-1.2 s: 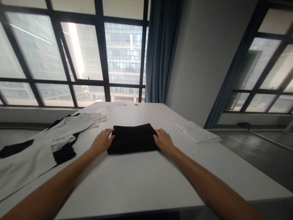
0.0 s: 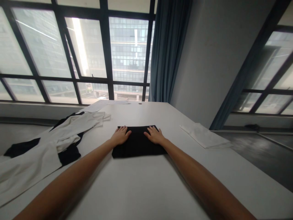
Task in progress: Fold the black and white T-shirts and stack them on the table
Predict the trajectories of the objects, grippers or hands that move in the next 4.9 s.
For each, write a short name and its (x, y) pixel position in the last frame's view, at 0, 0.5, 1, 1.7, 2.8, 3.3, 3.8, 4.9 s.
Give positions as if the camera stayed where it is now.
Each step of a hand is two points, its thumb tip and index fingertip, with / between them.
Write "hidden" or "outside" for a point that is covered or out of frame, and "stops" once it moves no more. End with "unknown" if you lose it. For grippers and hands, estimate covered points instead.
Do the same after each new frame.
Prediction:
plain black T-shirt: (138, 143) (139, 143) (142, 142) (166, 96) (212, 141) (229, 153) stops
white T-shirt: (51, 144) (51, 144) (51, 144) (51, 144) (51, 144) (61, 136) (63, 141) (138, 143)
left hand: (132, 133)/(130, 129) (133, 145)/(132, 137) (131, 143)/(131, 138) (128, 144)/(129, 139) (130, 147)/(130, 142) (90, 131)/(83, 130) (103, 127)/(102, 126) (110, 153)/(115, 151)
right hand: (143, 133)/(146, 129) (147, 134)/(150, 129) (151, 132)/(154, 135) (174, 87)/(177, 87) (221, 150)/(225, 150) (191, 135)/(199, 141) (158, 138)/(158, 137) (174, 140)/(171, 136)

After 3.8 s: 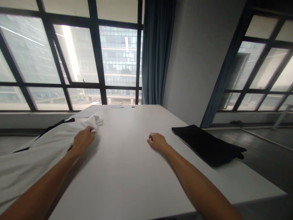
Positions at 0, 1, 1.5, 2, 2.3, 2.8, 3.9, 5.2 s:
white T-shirt: (50, 150) (131, 146) (133, 147) (135, 149) (137, 152) (141, 144) (138, 142) (128, 141)
left hand: (93, 131)/(92, 131) (101, 157)/(106, 155) unknown
right hand: (149, 139)/(150, 138) (164, 139)/(161, 136) unknown

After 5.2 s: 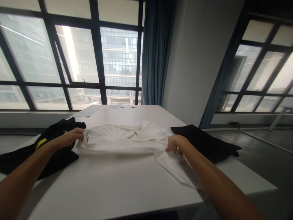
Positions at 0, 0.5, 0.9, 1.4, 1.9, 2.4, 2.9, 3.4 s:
white T-shirt: (128, 140) (125, 154) (126, 148) (127, 145) (127, 146) (126, 143) (127, 141) (128, 141)
left hand: (87, 131)/(85, 140) (105, 139)/(104, 136) (105, 135)/(103, 133) (104, 130)/(103, 126) (102, 134)/(102, 132) (110, 127)/(107, 128) (109, 126)/(107, 124) (110, 121)/(107, 120)

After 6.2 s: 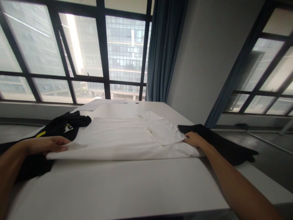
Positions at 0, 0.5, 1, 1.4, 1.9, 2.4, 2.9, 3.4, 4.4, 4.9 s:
white T-shirt: (128, 139) (129, 145) (129, 143) (131, 142) (126, 142) (125, 143) (126, 144) (129, 142) (129, 145) (129, 145)
right hand: (182, 140)/(185, 142) (180, 147)/(176, 143) (178, 128)/(178, 126) (166, 132)/(164, 128) (161, 124)/(160, 123) (156, 122)/(157, 123) (150, 117)/(149, 114) (161, 111)/(162, 110) (168, 144)/(163, 136) (174, 157)/(176, 151)

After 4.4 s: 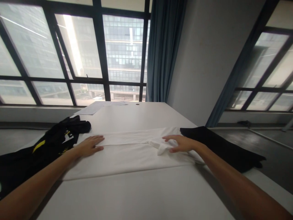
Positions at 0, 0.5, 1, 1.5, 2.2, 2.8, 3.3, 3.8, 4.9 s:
white T-shirt: (130, 153) (131, 153) (129, 151) (119, 143) (122, 140) (137, 139) (143, 141) (144, 141) (143, 145)
left hand: (103, 147)/(104, 139) (102, 147)/(104, 139) (99, 145)/(100, 138) (99, 148)/(98, 139) (105, 151)/(104, 144) (118, 165)/(123, 156) (128, 155)/(130, 156) (133, 160)/(136, 158) (129, 170)/(132, 155)
right hand: (171, 151)/(165, 143) (178, 167)/(180, 159) (158, 143)/(163, 137) (146, 124)/(147, 120) (138, 124)/(142, 121) (140, 141)/(140, 135) (149, 173)/(146, 163) (164, 158)/(156, 156) (170, 163)/(162, 154)

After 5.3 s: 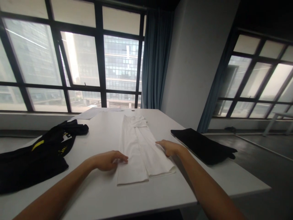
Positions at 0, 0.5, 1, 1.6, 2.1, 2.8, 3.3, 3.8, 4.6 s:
white T-shirt: (141, 149) (141, 151) (135, 143) (136, 148) (136, 147) (136, 148) (135, 147) (137, 146) (132, 146)
left hand: (118, 166)/(128, 161) (122, 159)/(123, 161) (120, 145)/(117, 141) (118, 167)/(120, 163) (118, 146)/(118, 142) (128, 151)/(128, 145) (119, 152)/(120, 144) (121, 154)/(122, 156) (117, 142)/(113, 136)
right hand: (168, 156)/(157, 144) (162, 157)/(158, 156) (152, 143)/(153, 138) (158, 160)/(154, 153) (152, 145)/(151, 138) (146, 146)/(146, 138) (146, 151)/(145, 144) (157, 151)/(151, 147) (148, 138)/(149, 133)

